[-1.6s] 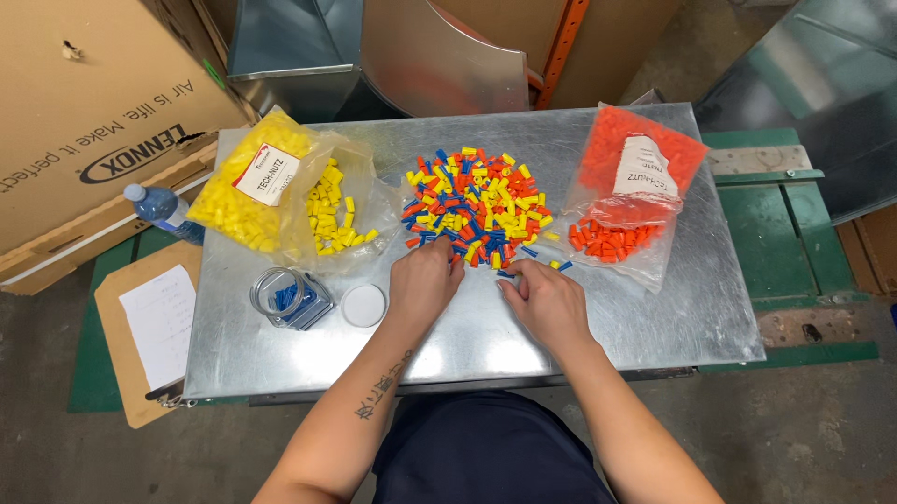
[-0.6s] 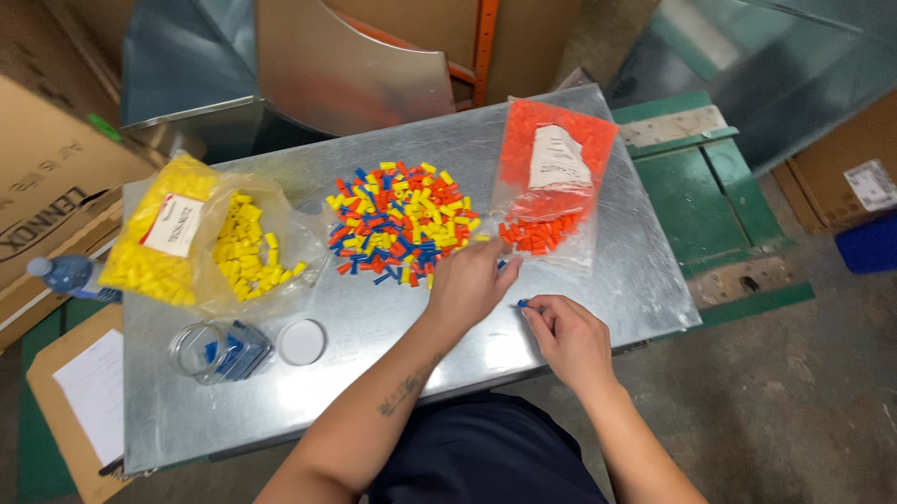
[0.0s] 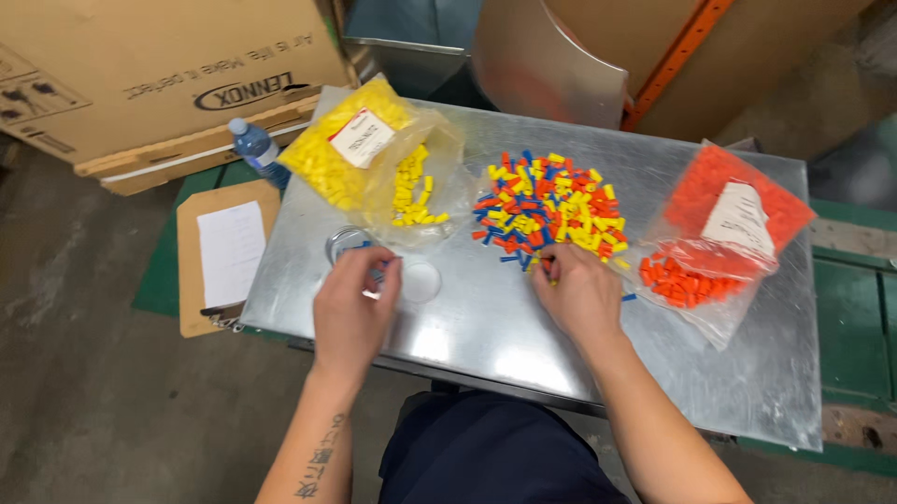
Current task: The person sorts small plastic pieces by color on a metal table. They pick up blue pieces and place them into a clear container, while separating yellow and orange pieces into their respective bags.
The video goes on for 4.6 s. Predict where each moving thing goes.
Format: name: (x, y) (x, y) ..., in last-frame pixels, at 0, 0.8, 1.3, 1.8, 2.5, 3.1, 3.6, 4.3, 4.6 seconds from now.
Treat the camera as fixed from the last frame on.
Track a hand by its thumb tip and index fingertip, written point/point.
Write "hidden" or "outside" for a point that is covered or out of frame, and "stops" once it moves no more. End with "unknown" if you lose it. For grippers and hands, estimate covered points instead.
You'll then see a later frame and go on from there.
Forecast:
bag of orange pieces: (725, 238) (725, 238) (725, 238) (725, 238) (744, 215) (724, 240) stops
yellow plastic piece: (618, 293) (618, 293) (618, 293) (618, 293) (618, 293) (563, 288) (445, 267) (351, 252) (348, 246)
yellow plastic piece: hidden hidden hidden hidden hidden hidden hidden (622, 257) (531, 235)
left hand: (394, 265)/(393, 258) (488, 254)/(494, 237) (514, 273)/(515, 260) (662, 289)/(665, 274) (618, 307)/(613, 292) (569, 302)/(561, 291) (447, 282)/(439, 273) (343, 266)/(340, 258) (338, 264)/(334, 253)
right hand: (539, 269)/(545, 261) (536, 283)/(541, 266) (653, 294)/(668, 282) (657, 317)/(663, 303) (742, 275)/(752, 278) (830, 261)/(826, 255) (778, 298)/(778, 294) (618, 264)/(626, 259) (529, 243)/(537, 234)

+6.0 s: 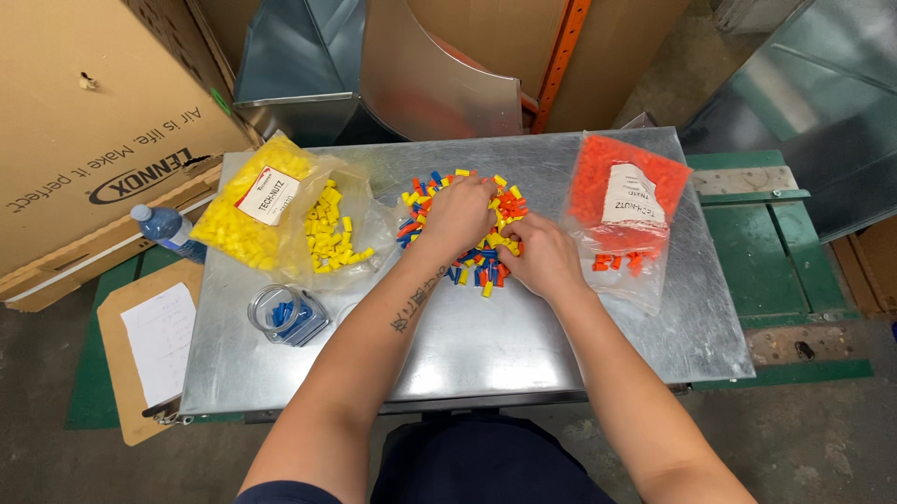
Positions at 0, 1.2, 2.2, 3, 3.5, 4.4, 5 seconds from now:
orange plastic piece: hidden (417, 221) (605, 258) hidden hidden hidden hidden
left hand: (490, 213)/(493, 192) (395, 271)/(390, 259) (500, 275)/(498, 264) (411, 255)/(412, 244) (432, 257)/(430, 251) (481, 278)/(481, 271) (509, 291)/(508, 281)
right hand: (502, 251)/(507, 238) (414, 228)/(401, 217) (601, 273)/(612, 254) (501, 292)/(500, 274) (571, 276)/(573, 260) (576, 274)/(580, 255) (587, 269)/(592, 252)

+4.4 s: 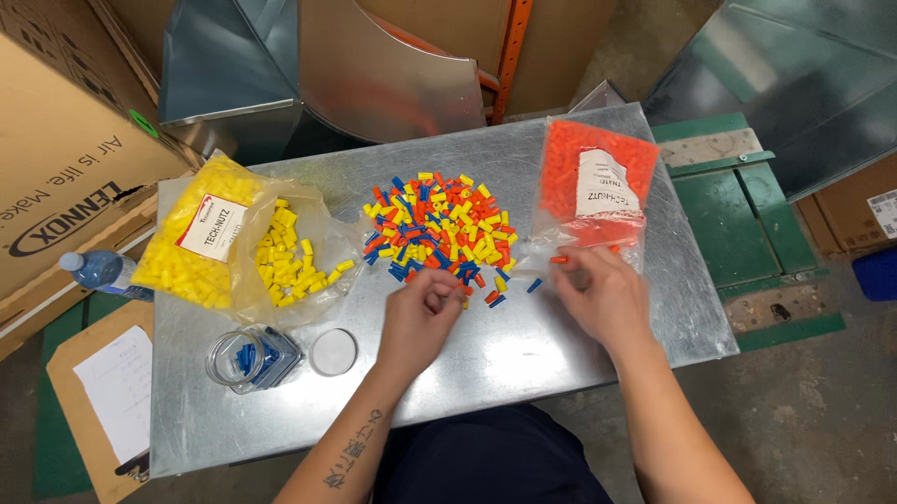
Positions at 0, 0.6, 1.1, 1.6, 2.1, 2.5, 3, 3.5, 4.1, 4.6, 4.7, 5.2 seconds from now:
blue plastic piece: (534, 284) (534, 284) (534, 284) (534, 284) (534, 284) (533, 284) (529, 281) (526, 287) (275, 341) hidden hidden hidden
blue plastic piece: hidden hidden hidden hidden hidden hidden hidden hidden hidden hidden (404, 297) (383, 315)
left hand: (459, 295)/(458, 287) (490, 301)/(487, 291) (498, 307)/(495, 300) (441, 309)/(440, 296) (438, 306)/(441, 285) (429, 299)/(422, 286) (433, 292)/(426, 287) (398, 312)/(391, 306) (209, 396)/(208, 403) (342, 369)/(336, 362) (381, 339)/(377, 325) (383, 325)/(377, 321)
right hand: (557, 277)/(559, 257) (568, 268)/(571, 251) (515, 307)/(509, 293) (571, 278)/(573, 262) (519, 307)/(516, 297) (539, 297)/(544, 290) (539, 289)/(540, 281) (536, 297)/(537, 286) (288, 349)/(284, 335) (349, 321)/(345, 311) (422, 300)/(417, 292) (438, 286)/(439, 279)

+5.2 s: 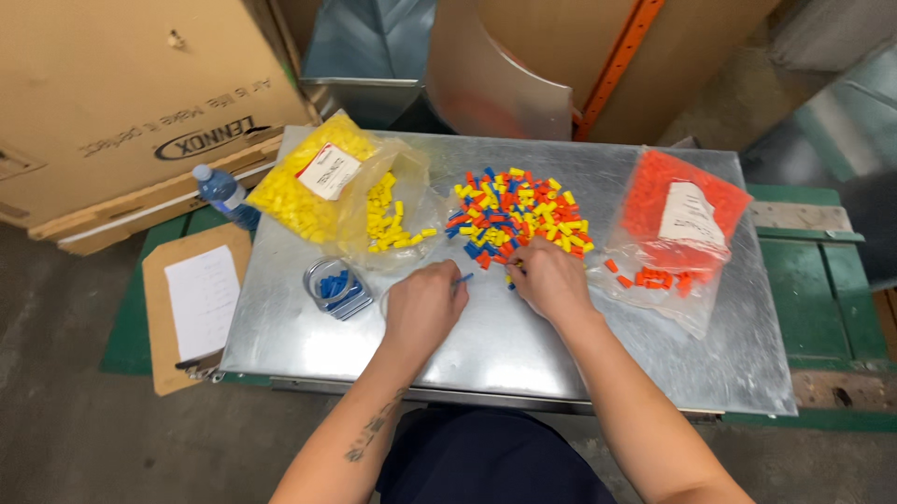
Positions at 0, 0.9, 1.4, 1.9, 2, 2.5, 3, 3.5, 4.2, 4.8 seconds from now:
bunch of blue plastic pieces: hidden hidden hidden (494, 244) (495, 246) (497, 245) (387, 252) hidden hidden hidden
left hand: (459, 288)/(454, 284) (469, 349)/(461, 340) (450, 333)/(450, 320) (459, 255)/(470, 240) (459, 255)/(465, 244) (461, 255)/(454, 247) (316, 288)/(311, 281) (411, 326)/(400, 325) (467, 249)/(461, 241) (478, 259)/(472, 251)
right hand: (513, 269)/(513, 265) (402, 272)/(400, 264) (465, 257)/(460, 251) (492, 255)/(494, 246) (494, 259)/(496, 248) (504, 251)/(502, 244) (396, 258)/(392, 247) (374, 278)/(367, 262) (514, 267)/(508, 257) (508, 263)/(510, 262)

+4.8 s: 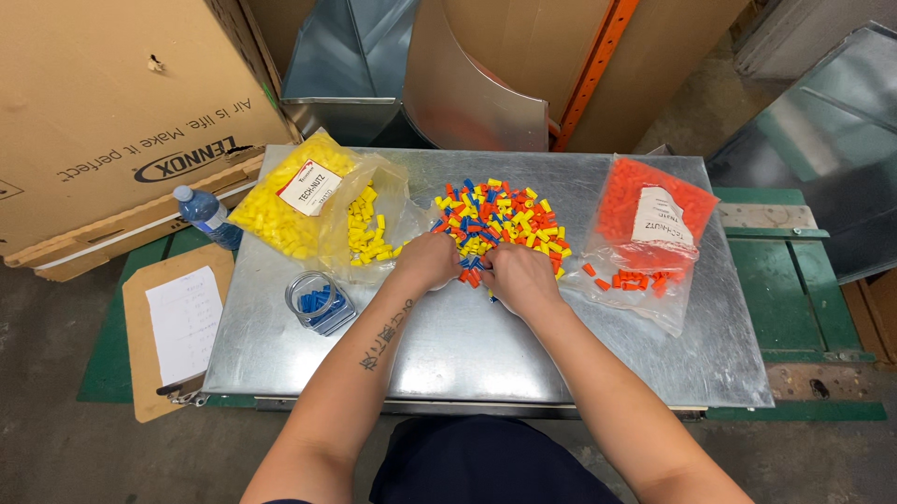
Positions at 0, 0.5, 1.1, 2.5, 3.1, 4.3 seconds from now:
blue plastic piece: hidden (359, 266) (313, 316) hidden hidden hidden
left hand: (460, 270)/(454, 262) (358, 279)/(350, 273) (321, 321)/(318, 320) (431, 248)/(424, 241) (434, 255)/(423, 250) (418, 378)/(407, 379)
right hand: (488, 273)/(491, 272) (471, 261)/(476, 259) (470, 269)/(458, 261) (506, 269)/(502, 258) (486, 268)/(480, 263) (307, 289)/(308, 283)

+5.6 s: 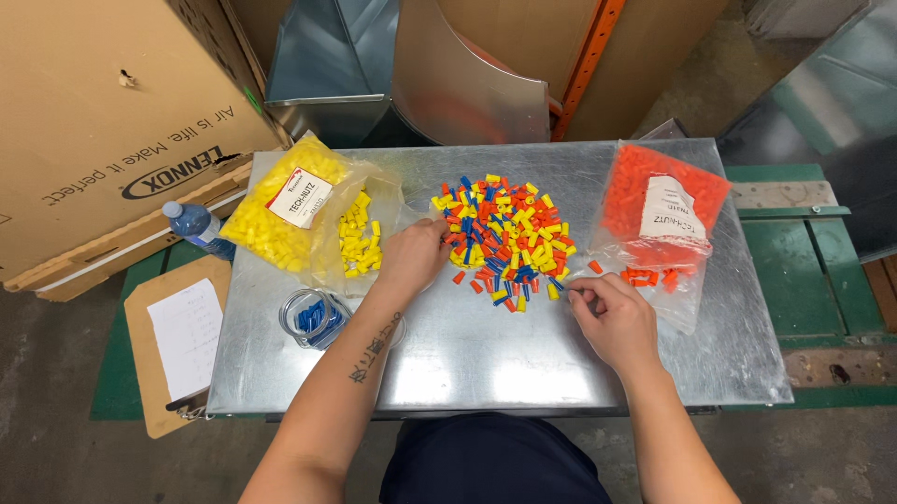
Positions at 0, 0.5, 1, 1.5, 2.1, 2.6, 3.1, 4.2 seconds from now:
orange plastic piece: hidden (533, 285) (595, 289) hidden hidden hidden hidden hidden
bunch of orange plastic pieces: hidden hidden hidden hidden (487, 272) (479, 270) (605, 285) hidden
left hand: (446, 250)/(446, 242) (538, 304)/(530, 287) (600, 304)/(592, 293) (498, 293)/(500, 275) (449, 283)/(444, 273) (448, 273)/(445, 264) (454, 274)/(447, 270) (475, 271)/(464, 259)
right hand: (571, 296)/(571, 289) (545, 323)/(549, 292) (636, 274)/(631, 267) (596, 321)/(594, 311) (488, 278)/(496, 269) (480, 278)/(484, 275) (600, 301)/(611, 295) (598, 300)/(593, 289)

